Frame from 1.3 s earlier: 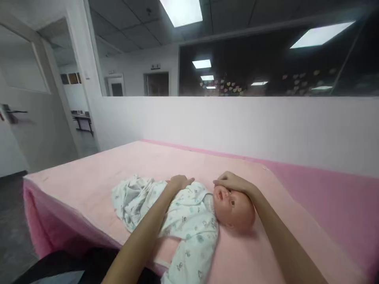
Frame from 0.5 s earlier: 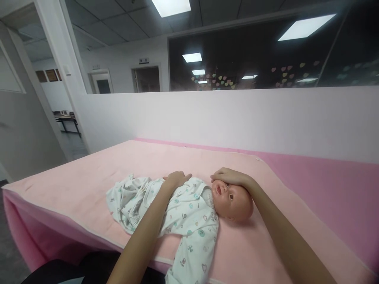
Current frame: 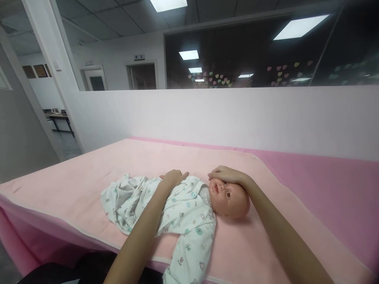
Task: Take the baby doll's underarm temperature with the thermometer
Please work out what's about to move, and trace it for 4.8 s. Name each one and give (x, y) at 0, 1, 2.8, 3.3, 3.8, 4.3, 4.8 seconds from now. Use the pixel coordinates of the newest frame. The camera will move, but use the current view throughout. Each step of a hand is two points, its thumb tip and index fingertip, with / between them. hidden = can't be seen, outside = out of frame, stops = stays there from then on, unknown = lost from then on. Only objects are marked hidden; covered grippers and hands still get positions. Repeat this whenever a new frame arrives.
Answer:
left hand: (188, 172)/(181, 182) (187, 172)/(181, 181) (187, 172)/(182, 182) (187, 164)/(189, 168) (194, 184)/(195, 181) (192, 175)/(192, 178) (193, 189)/(196, 180)
right hand: (209, 175)/(213, 182) (209, 176)/(222, 179) (210, 178)/(213, 184) (200, 188)/(198, 191) (198, 180)/(198, 183) (199, 184)/(198, 184) (207, 166)/(210, 176)

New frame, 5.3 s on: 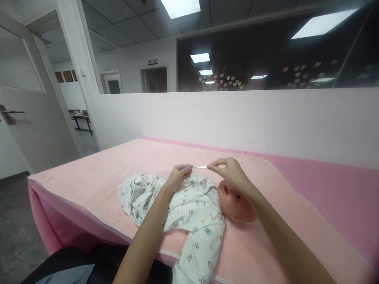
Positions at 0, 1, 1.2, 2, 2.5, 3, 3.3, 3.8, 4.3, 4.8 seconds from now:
clear thermometer with blue end: (194, 167) (220, 216) (226, 228) hidden hidden hidden hidden hidden hidden hidden
left hand: (191, 166)/(193, 167) (206, 192)/(208, 188) (206, 192)/(209, 188) (204, 188)/(205, 185) (205, 189)/(206, 186) (203, 197)/(207, 191) (201, 196)/(205, 190) (200, 194)/(206, 189) (201, 192)/(206, 189) (201, 189)/(204, 188)

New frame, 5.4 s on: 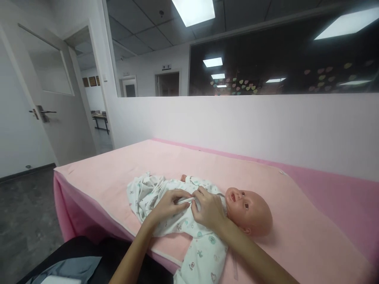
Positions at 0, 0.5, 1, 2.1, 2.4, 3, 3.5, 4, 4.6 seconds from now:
left hand: (189, 203)/(194, 199) (189, 201)/(194, 198) (190, 200)/(193, 197) (186, 195)/(191, 196) (173, 194)/(177, 193) (171, 208)/(178, 200) (172, 205)/(176, 203) (172, 206)/(175, 204) (169, 205)/(173, 204)
right hand: (195, 199)/(194, 199) (195, 198)/(196, 200) (194, 197)/(195, 200) (192, 201)/(190, 192) (190, 199)/(187, 200) (179, 202)/(180, 204) stops

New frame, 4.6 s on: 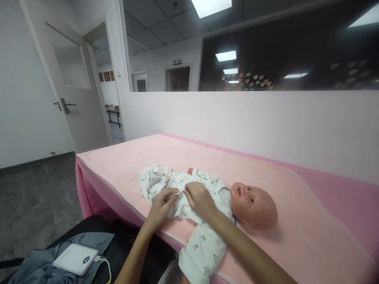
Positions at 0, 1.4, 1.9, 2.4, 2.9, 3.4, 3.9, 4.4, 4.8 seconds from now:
clear thermometer with blue end: (235, 222) (240, 243) (291, 253) (233, 186) (252, 245) (237, 230) hidden hidden hidden
white patterned baby onesie: (187, 206) (198, 206) (198, 206) (198, 206) (198, 206) (198, 206) (196, 206) stops
left hand: (177, 194)/(180, 194) (215, 175)/(217, 177) (213, 177)/(216, 179) (213, 177)/(216, 179) (214, 189)/(215, 191) (215, 193)/(215, 191) stops
right hand: (186, 190)/(187, 193) (251, 260)/(250, 269) (303, 189)/(334, 227) (249, 169)/(270, 187) (264, 241)/(276, 271) (239, 232)/(245, 251) (215, 193)/(209, 183) (217, 193)/(212, 187) (218, 192)/(213, 189)

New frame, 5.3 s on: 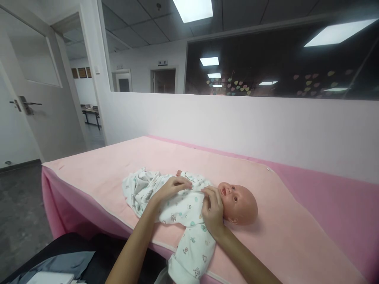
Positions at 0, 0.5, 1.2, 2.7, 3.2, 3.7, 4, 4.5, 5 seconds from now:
left hand: (191, 186)/(193, 189) (185, 194)/(185, 194) (186, 199)/(188, 190) (185, 195)/(189, 189) (171, 191)/(175, 190) (167, 195)/(169, 196) (167, 191)/(169, 192) (171, 198)/(174, 194) (172, 193)/(172, 193)
right hand: (208, 195)/(201, 191) (206, 195)/(199, 189) (200, 194)/(194, 192) (202, 199)/(197, 195) stops

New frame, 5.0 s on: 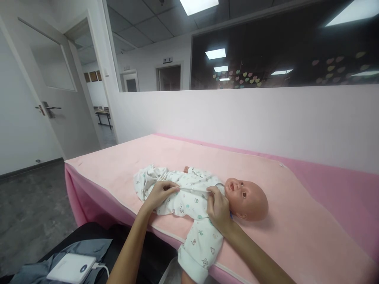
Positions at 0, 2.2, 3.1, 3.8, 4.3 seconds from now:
left hand: (179, 187)/(180, 188) (202, 169)/(195, 176) (204, 159)/(201, 166) (205, 171)/(198, 179) (205, 171)/(196, 179)
right hand: (212, 194)/(206, 189) (269, 241)/(266, 236) (212, 185)/(216, 195) (253, 180)/(240, 181) (256, 180)/(248, 176)

